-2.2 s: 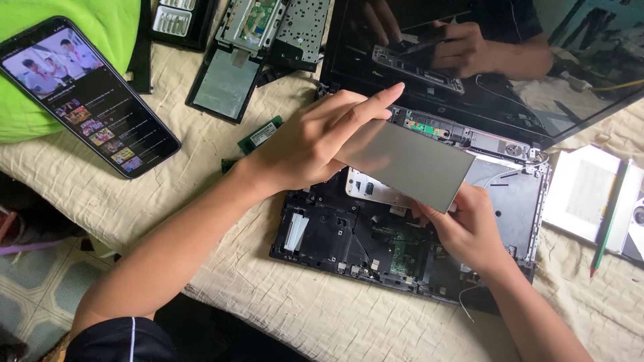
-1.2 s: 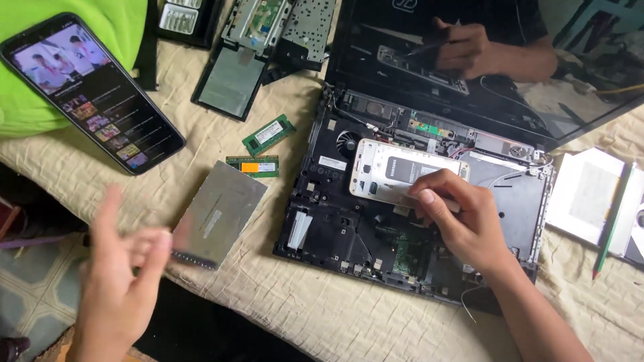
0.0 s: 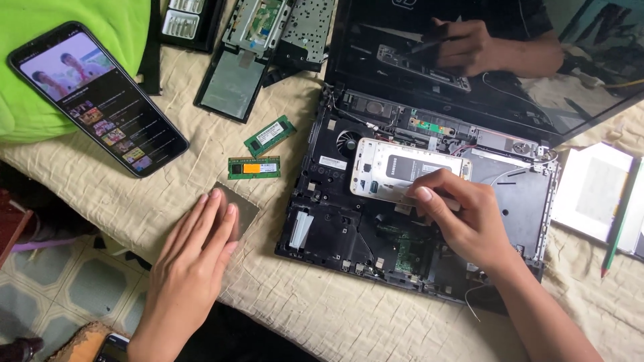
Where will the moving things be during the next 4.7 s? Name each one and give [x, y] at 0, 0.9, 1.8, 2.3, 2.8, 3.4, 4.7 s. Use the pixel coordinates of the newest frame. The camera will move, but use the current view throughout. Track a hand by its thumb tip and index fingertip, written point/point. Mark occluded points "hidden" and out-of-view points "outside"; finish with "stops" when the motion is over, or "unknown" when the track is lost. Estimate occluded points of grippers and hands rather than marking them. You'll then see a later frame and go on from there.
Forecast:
silver phone display panel: [219, 229] [213, 238] [233, 208] [210, 245] [197, 271] [179, 294] [249, 68]
left hand: [236, 247]/[234, 205] [229, 262]/[226, 220] [276, 262]/[240, 187] [251, 287]/[223, 228] [247, 310]/[213, 251] [200, 323]/[205, 278] [194, 61]/[289, 27]

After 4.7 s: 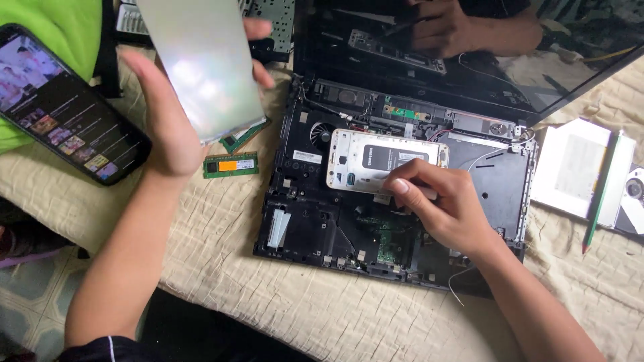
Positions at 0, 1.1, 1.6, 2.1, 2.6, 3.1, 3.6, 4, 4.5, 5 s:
silver phone display panel: [201, 62] [273, 144] [262, 148] [259, 149] [221, 130] stops
white Samsung phone frame: [388, 164] [388, 164] [388, 164] [388, 164] [388, 164] [400, 164] [400, 157] [394, 160] stops
small silver screwdriver: [404, 186] [406, 189] [403, 187] [412, 182] [452, 180] [541, 188] [478, 173] [450, 173] [420, 173] [417, 170]
left hand: [121, 58]/[239, 14] [263, 188]/[279, 67] [186, 60]/[214, 45] [218, 109]/[223, 98] [264, 84]/[257, 43] [359, 199]/[345, 133] [361, 187]/[352, 116] [358, 149]/[383, 131] [364, 191]/[384, 124] [362, 192]/[383, 124]
right hand: [395, 184]/[387, 190] [394, 186]/[388, 193] [394, 184]/[387, 190] [405, 176]/[397, 181] [416, 183]/[429, 179] [510, 172]/[518, 153] [458, 185]/[456, 138] [416, 197]/[411, 175] [419, 166]/[418, 150] [419, 166]/[416, 156]

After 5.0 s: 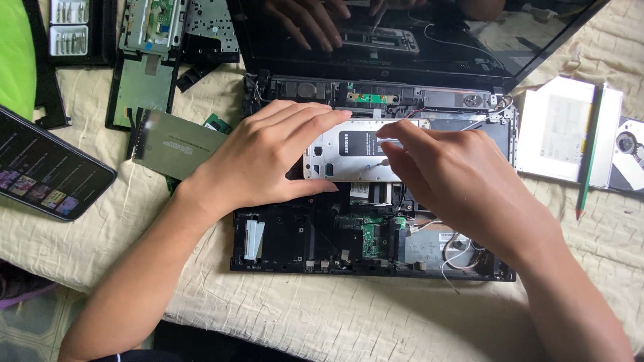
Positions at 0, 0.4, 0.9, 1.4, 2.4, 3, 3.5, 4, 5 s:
small silver screwdriver: [388, 161] [386, 162] [382, 163] [383, 166] [375, 176] [376, 170] [375, 172] [389, 169] [378, 169]
right hand: [389, 156]/[386, 145] [386, 155]/[382, 143] [380, 163]/[379, 147] [387, 158]/[385, 150] [376, 157]/[358, 127] [383, 176]/[357, 145] [373, 174]/[359, 143] [387, 181]/[373, 151] [380, 168]/[369, 148]

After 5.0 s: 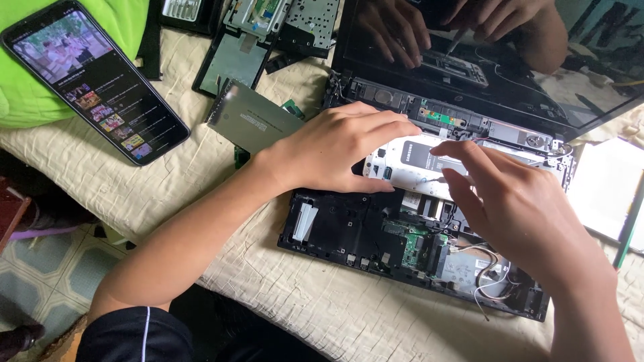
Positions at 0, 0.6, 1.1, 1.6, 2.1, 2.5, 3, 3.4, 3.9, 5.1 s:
small silver screwdriver: [445, 180] [452, 181] [455, 180] [449, 179] [450, 179] [452, 180] [465, 178] [456, 178] [462, 179] [603, 141]
right hand: [447, 179]/[441, 158] [446, 192]/[436, 162] [446, 187]/[438, 162] [449, 184]/[437, 161] [449, 185]/[436, 161] [446, 186]/[436, 160] [457, 189]/[448, 157] [451, 188]/[440, 159] [454, 194]/[443, 163] [584, 137]/[580, 117]

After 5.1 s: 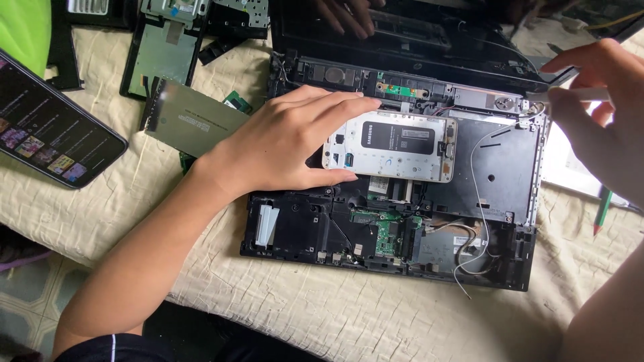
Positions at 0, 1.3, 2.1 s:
right hand: [556, 93]/[550, 72] [410, 180]/[401, 154] [407, 178]/[400, 157]

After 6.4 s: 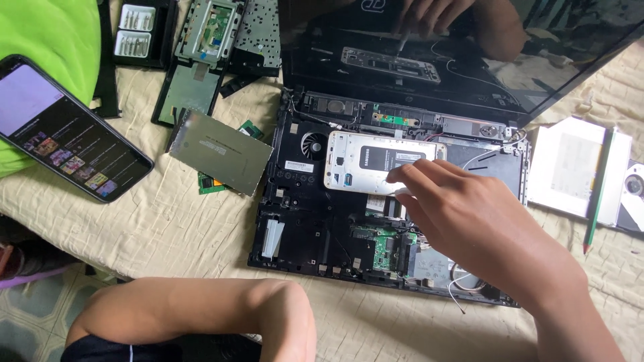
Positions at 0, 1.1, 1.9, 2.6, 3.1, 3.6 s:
small silver screwdriver: [401, 191] [405, 194] [403, 195] [404, 194] [419, 193] [434, 191]
left hand: [247, 351]/outside [344, 271]/[305, 233] [351, 177]/[329, 148] [366, 192]/[355, 163] [373, 186]/[370, 185] [367, 168]/[368, 164]
right hand: [404, 203]/[408, 193] [409, 203]/[406, 186] [409, 204]/[408, 189] [408, 206]/[393, 173] [402, 204]/[391, 178] [423, 203]/[408, 169]

